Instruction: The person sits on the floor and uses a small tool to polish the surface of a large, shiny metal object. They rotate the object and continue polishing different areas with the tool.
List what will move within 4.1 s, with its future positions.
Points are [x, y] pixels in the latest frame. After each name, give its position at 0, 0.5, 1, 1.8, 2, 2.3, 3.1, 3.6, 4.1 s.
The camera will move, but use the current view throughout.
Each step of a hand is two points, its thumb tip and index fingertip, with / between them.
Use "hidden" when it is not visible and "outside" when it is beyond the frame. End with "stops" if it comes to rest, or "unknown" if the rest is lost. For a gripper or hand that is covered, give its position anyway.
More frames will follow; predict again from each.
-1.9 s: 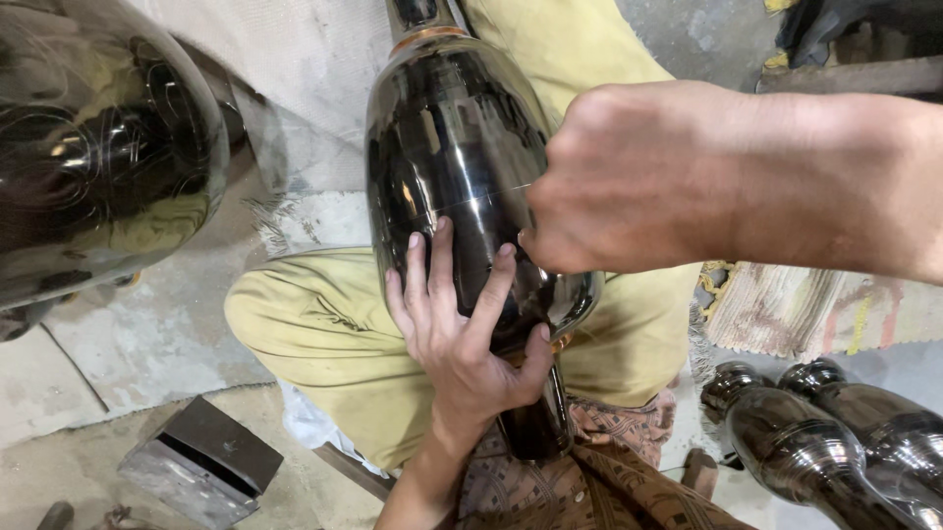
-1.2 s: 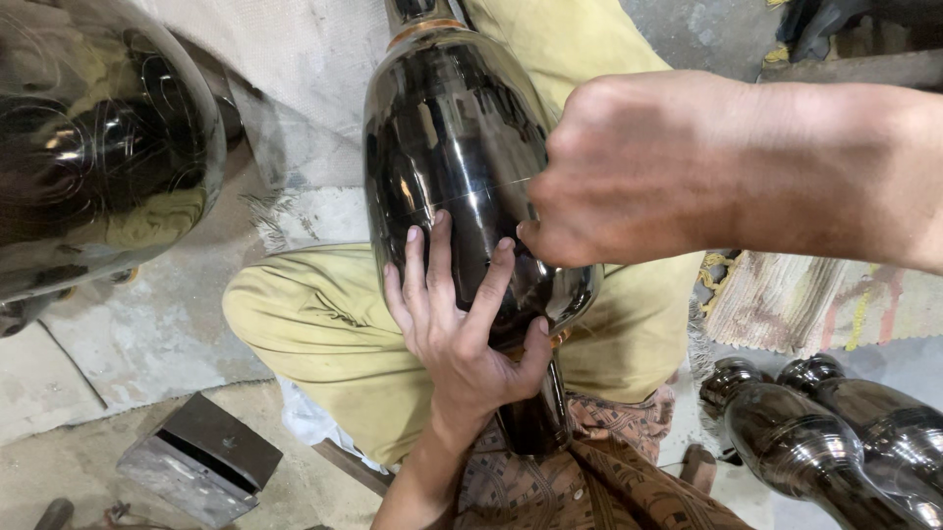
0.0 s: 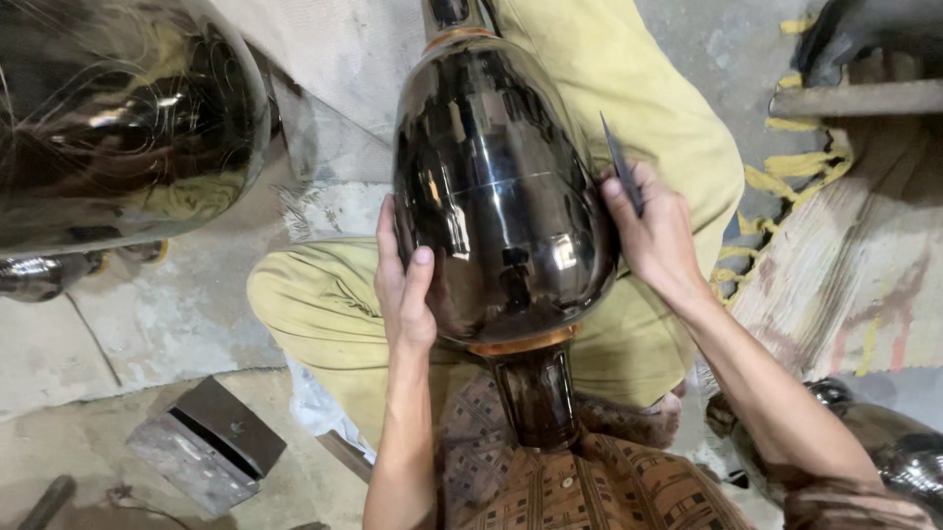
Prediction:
glossy black vase with orange rings: [501, 194] [504, 205] [494, 201] [497, 201] [497, 201] [497, 200] [497, 199] [489, 196] [476, 197]
black metal divider compass: [623, 169] [614, 232] [647, 244] [631, 246] [630, 246] [632, 247] [630, 246] [604, 229] hidden
left hand: [421, 252]/[388, 199] [405, 267]/[431, 238] [477, 307]/[457, 270] [572, 312]/[564, 256] [573, 311]/[563, 257] [575, 311]/[564, 256] [574, 310]/[565, 259] [572, 303]/[547, 253] [579, 305]/[535, 260]
right hand: [610, 182]/[609, 180] [606, 240]/[602, 218] [634, 262]/[631, 200] [625, 280]/[613, 227] [623, 281]/[605, 219] [632, 284]/[614, 227] [628, 286]/[608, 224] [643, 228]/[546, 218] [521, 221]/[535, 219]

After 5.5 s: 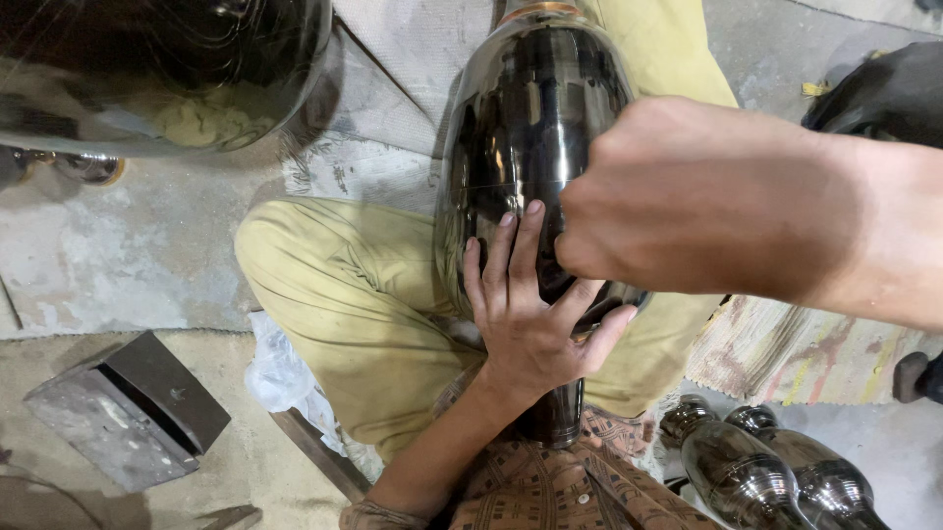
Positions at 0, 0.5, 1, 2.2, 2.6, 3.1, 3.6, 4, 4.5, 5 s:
glossy black vase with orange rings: [542, 180] [552, 181] [569, 182] [585, 182] [587, 182] [586, 184] [587, 185] [583, 182] [582, 178] [595, 181]
left hand: [631, 308]/[604, 258] [619, 306]/[591, 258] [626, 322]/[606, 237] [620, 308]/[603, 242] [623, 310]/[603, 241] [622, 308]/[602, 242] [623, 309]/[602, 242] [620, 308]/[600, 243] [620, 307]/[601, 241] [593, 295]/[521, 204]
right hand: [648, 205]/[683, 216] [674, 225]/[650, 213] [704, 233]/[735, 233] [687, 217]/[715, 225] [690, 218]/[710, 225] [689, 216]/[710, 223] [688, 213]/[705, 221] [692, 212]/[700, 221] [707, 212]/[703, 223] [690, 259]/[649, 205]

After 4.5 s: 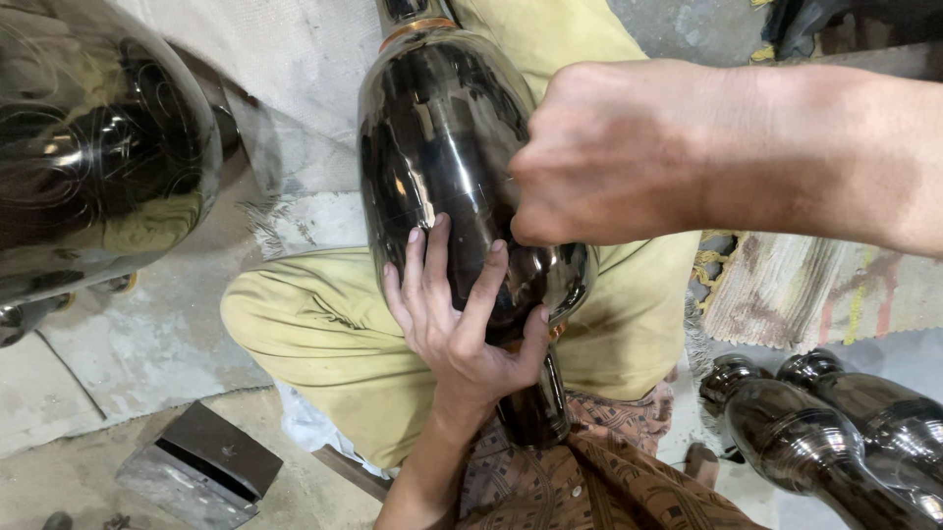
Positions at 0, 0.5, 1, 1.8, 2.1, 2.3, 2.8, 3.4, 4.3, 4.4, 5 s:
glossy black vase with orange rings: [467, 185] [471, 188] [477, 197] [460, 198] [463, 194] [463, 194] [464, 195] [463, 195] [454, 196] [453, 199] [435, 214]
black metal divider compass: hidden [608, 210] [597, 149] [643, 231] [642, 238] [639, 238] [635, 239] [633, 238] [600, 240] [584, 245] hidden
left hand: [542, 302]/[502, 242] [494, 301]/[409, 229] [383, 276]/[363, 208] [553, 319]/[530, 285] [564, 316]/[551, 262] [564, 314]/[551, 260] [562, 312]/[553, 260] [563, 313]/[554, 259] [514, 342]/[468, 313] [496, 347]/[430, 326] [493, 347]/[423, 319]
right hand: [587, 191]/[589, 203] [599, 238]/[544, 193] [588, 172]/[579, 162] [635, 254]/[635, 183] [632, 260]/[626, 203] [633, 260]/[621, 200] [629, 263]/[616, 204] [633, 264]/[617, 205] [606, 265]/[559, 196] [605, 261]/[549, 208] [588, 278]/[581, 267]

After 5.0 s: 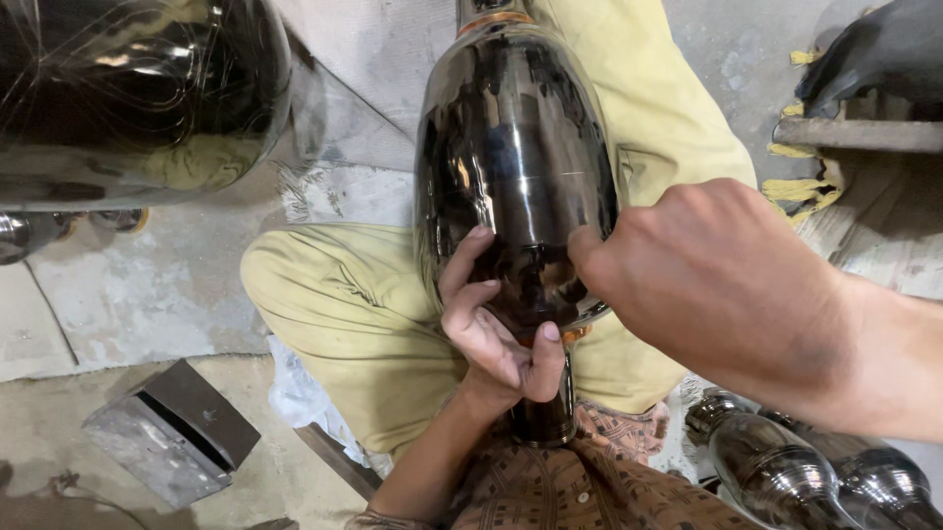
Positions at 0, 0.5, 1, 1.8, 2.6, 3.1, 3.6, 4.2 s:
glossy black vase with orange rings: [516, 183] [517, 184] [523, 182] [542, 168] [560, 158] stops
left hand: [549, 321]/[489, 283] [550, 320]/[498, 279] [553, 315]/[502, 270] [604, 301]/[594, 223] [596, 291]/[598, 221] stops
right hand: [655, 263]/[649, 253] [652, 261]/[641, 253] [656, 257]/[632, 249] [693, 233]/[629, 205] [677, 186]/[662, 192] [679, 187]/[669, 189] [676, 181]/[655, 184] [676, 185]/[642, 190]

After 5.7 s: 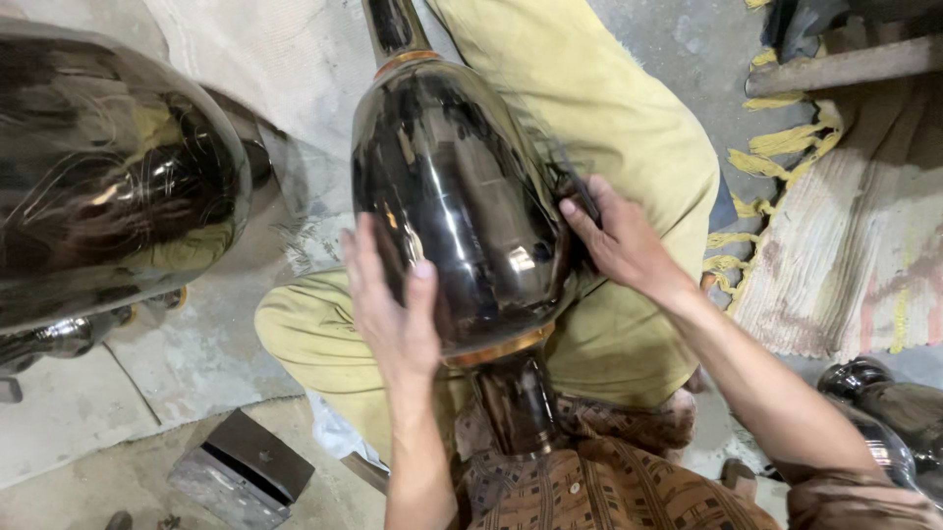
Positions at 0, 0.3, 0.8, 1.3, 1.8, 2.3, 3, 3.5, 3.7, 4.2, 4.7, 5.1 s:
black metal divider compass: [578, 191] [577, 208] [609, 246] [622, 252] [596, 261] [592, 259] [592, 259] [586, 259] [584, 258] [600, 239] [623, 282] [619, 260]
left hand: [416, 261]/[355, 217] [376, 276]/[341, 225] [392, 300]/[378, 244] [517, 331]/[495, 302] [558, 330]/[535, 277] [558, 330]/[535, 278] [558, 327]/[537, 279] [557, 328]/[537, 280] [557, 327]/[536, 279] stops
right hand: [563, 201]/[564, 187] [566, 225]/[565, 206] [592, 268]/[582, 232] [616, 278]/[612, 217] [600, 290]/[586, 231] [596, 292]/[577, 232] [600, 293]/[577, 232] [596, 291]/[573, 231] [591, 289]/[573, 225] [606, 261]/[597, 212] [613, 293]/[621, 244] [628, 258]/[620, 220]

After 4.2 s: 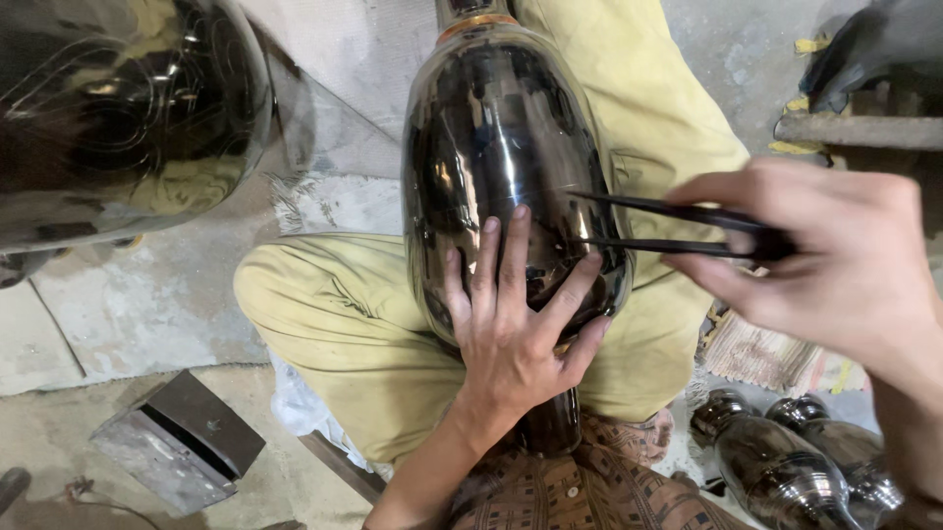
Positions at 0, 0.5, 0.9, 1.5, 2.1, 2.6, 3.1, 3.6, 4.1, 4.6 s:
glossy black vase with orange rings: [514, 185] [517, 190] [516, 188] [516, 187] [515, 188] [514, 187] [510, 189] [496, 192] stops
black metal divider compass: [685, 230] [685, 277] [685, 254] [684, 253] [675, 254] [669, 253] [623, 254] hidden hidden hidden
left hand: [604, 318]/[595, 256] [606, 317]/[598, 253] [605, 317]/[596, 255] [606, 317]/[595, 267] [605, 317]/[593, 267] [603, 318]/[591, 266] [598, 318]/[585, 263] [499, 335]/[448, 321] [503, 333]/[457, 307] [505, 332]/[466, 302]
right hand: [684, 253]/[691, 200] [671, 286]/[692, 237] [697, 253]/[693, 212] [677, 285]/[673, 220] [674, 288]/[666, 223] [663, 294]/[655, 219] [653, 274]/[616, 230] [622, 251]/[555, 241] [629, 236]/[608, 226] [605, 235]/[615, 228]

